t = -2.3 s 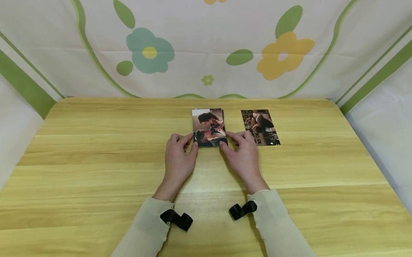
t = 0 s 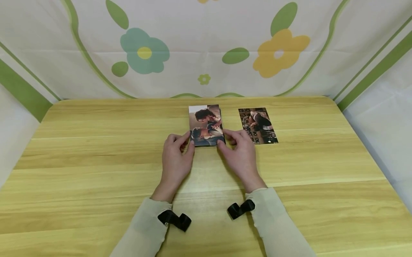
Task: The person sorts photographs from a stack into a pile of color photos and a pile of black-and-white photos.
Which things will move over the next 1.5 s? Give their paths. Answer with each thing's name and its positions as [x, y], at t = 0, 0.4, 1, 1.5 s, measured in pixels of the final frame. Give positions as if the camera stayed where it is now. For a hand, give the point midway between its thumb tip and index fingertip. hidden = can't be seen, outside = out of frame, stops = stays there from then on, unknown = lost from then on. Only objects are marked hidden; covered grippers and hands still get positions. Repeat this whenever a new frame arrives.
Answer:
right hand: [220, 137] [220, 136] [220, 135] [227, 130]

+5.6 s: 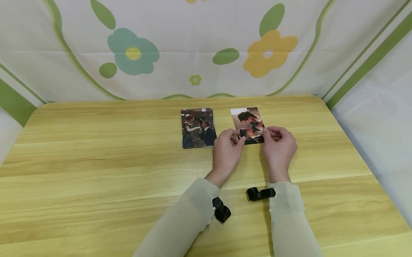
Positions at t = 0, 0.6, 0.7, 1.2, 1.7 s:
left hand: [244, 136] [225, 133] [216, 132] [179, 135] [182, 138]
right hand: [267, 128] [237, 129] [230, 130] [217, 135] [216, 136]

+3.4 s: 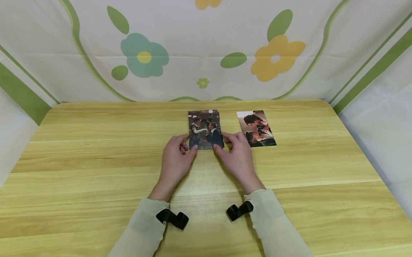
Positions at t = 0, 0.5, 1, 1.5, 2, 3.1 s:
dark color photo of a dancing couple: [205, 129] [205, 129] [205, 129] [205, 127] [205, 125] [220, 121]
left hand: [192, 141] [192, 141] [192, 140] [192, 139] [191, 138] [208, 133]
right hand: [218, 140] [218, 140] [218, 139] [218, 138] [218, 136] [236, 129]

